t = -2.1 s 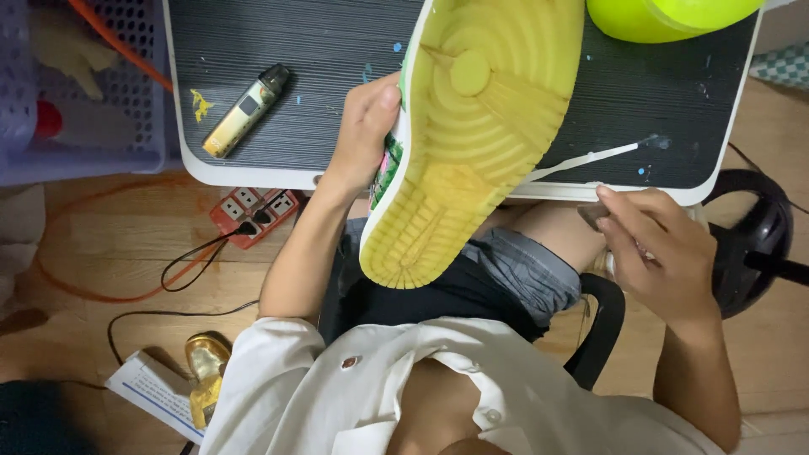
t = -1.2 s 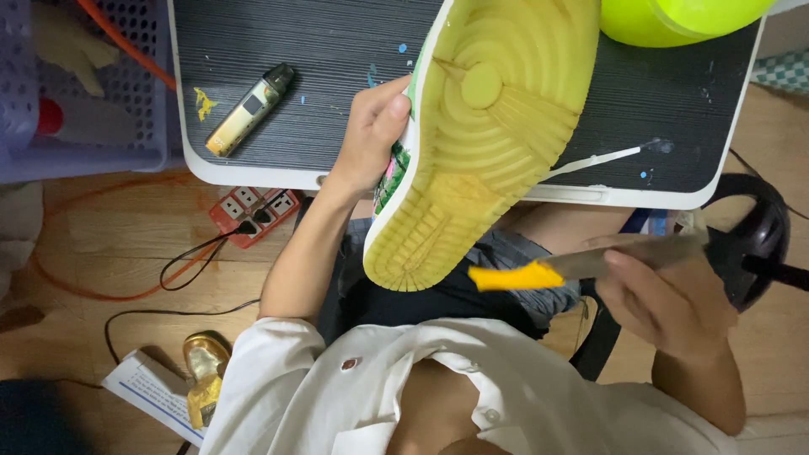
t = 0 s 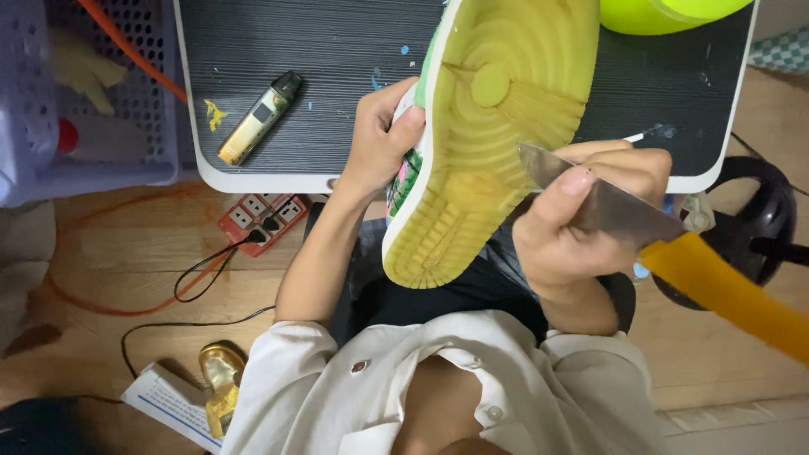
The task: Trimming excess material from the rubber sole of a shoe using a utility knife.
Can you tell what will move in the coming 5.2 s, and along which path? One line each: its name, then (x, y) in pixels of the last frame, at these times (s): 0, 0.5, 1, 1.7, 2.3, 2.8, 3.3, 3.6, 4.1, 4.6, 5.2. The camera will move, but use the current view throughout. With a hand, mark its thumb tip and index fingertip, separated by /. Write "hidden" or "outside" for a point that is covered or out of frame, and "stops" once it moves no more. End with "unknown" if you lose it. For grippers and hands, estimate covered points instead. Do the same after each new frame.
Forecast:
green and white sneaker with yellow rubber sole: (483, 136) (493, 151) (494, 158) (492, 153) (496, 156) (493, 151) stops
knife with yellow handle: (670, 250) (674, 268) (612, 309) (607, 298) (609, 302) (663, 270) (665, 266) (647, 279) (633, 283) (637, 289) (629, 293)
left hand: (423, 108)/(435, 126) (436, 140)/(430, 149) (433, 158)/(432, 160) (432, 149)/(425, 158) (436, 158)/(438, 160) (434, 153)/(419, 164) (446, 144)/(417, 156) (452, 150)/(420, 160) (447, 148)/(419, 157) (436, 155)/(433, 157) (436, 163)/(442, 156)
right hand: (585, 164)/(573, 181) (608, 183)/(589, 201) (586, 212)/(567, 223) (588, 203)/(564, 214) (591, 203)/(562, 214) (601, 193)/(562, 196) (601, 191)/(571, 200) (597, 189)/(567, 198) (583, 178)/(563, 198) (589, 188)/(565, 198) (585, 188)/(562, 207)

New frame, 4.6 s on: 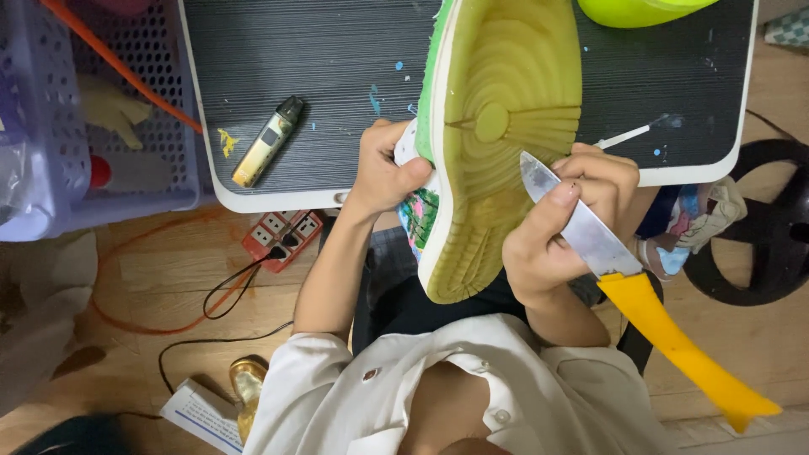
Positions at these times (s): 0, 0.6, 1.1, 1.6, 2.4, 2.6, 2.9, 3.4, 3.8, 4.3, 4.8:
knife with yellow handle: (629, 282) (622, 286) (630, 281) (632, 284) (638, 281) (633, 281) (625, 284) (629, 283) (607, 290) (622, 287) (616, 284)
right hand: (572, 184)/(554, 195) (568, 184)/(553, 205) (573, 185)/(554, 199) (576, 186)/(555, 202) (575, 181)/(554, 201) (573, 182)/(551, 199) (568, 185)/(553, 198) (552, 179)/(539, 191) (543, 186)/(535, 193) (570, 184)/(543, 201) (573, 177)/(536, 201)

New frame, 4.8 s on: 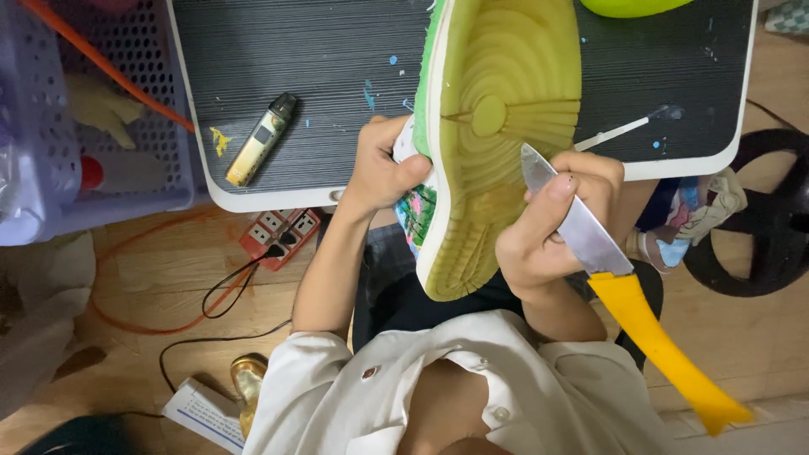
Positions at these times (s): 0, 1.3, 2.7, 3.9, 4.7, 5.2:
knife with yellow handle: (617, 282) (610, 283) (635, 272) (622, 284) (600, 295) (635, 281)
right hand: (572, 174)/(535, 197) (559, 174)/(535, 193) (562, 177)/(529, 207) (554, 173)/(533, 193) (531, 187)/(528, 194) (557, 186)/(541, 198)

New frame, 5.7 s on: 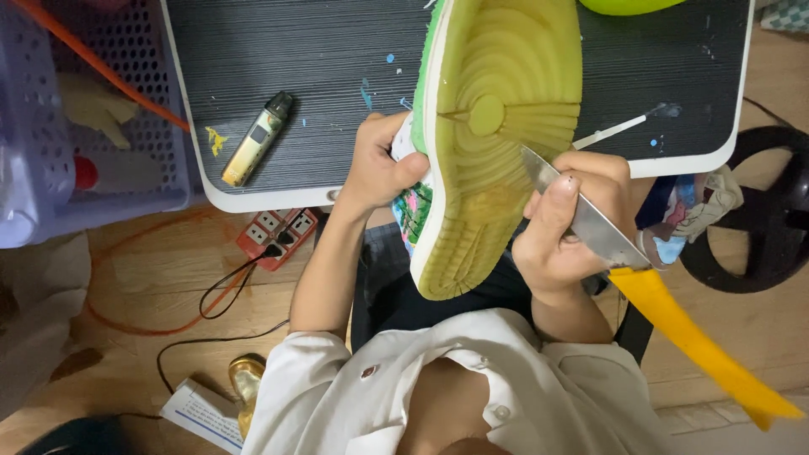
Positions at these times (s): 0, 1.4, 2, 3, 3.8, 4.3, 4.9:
knife with yellow handle: (641, 278) (608, 291) (637, 275) (654, 270) (640, 275) (647, 269) (652, 271)
right hand: (568, 177)/(536, 199) (568, 177)/(528, 207) (581, 165)/(539, 203) (583, 164)/(532, 198) (561, 170)/(530, 197) (570, 163)/(531, 190) (575, 163)/(541, 186)

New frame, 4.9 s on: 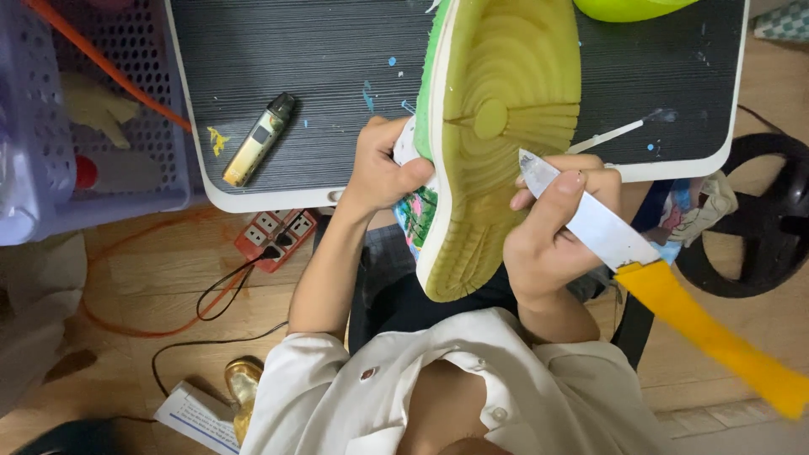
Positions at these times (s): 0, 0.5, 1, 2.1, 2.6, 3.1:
knife with yellow handle: (651, 273) (658, 272) (657, 274) (665, 314) hidden hidden
left hand: (444, 162)/(420, 166) (446, 169)/(421, 170) (444, 172)/(422, 170) (436, 171)/(448, 157) (436, 165)/(416, 165) (434, 168)/(414, 166)
right hand: (575, 167)/(541, 189) (574, 166)/(538, 187) (572, 171)/(538, 192) (564, 220)/(565, 177) (757, 382)/(653, 385) outside

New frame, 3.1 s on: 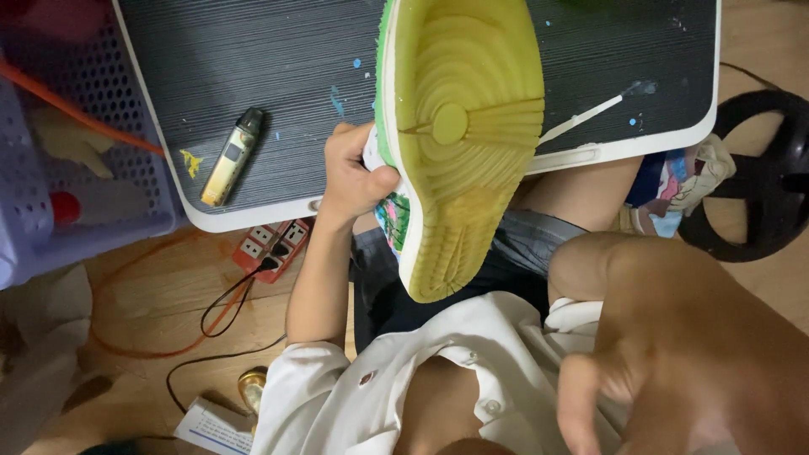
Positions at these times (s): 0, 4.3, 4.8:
left hand: (405, 170)/(388, 168) (411, 168)/(400, 164) (413, 172)/(404, 164)

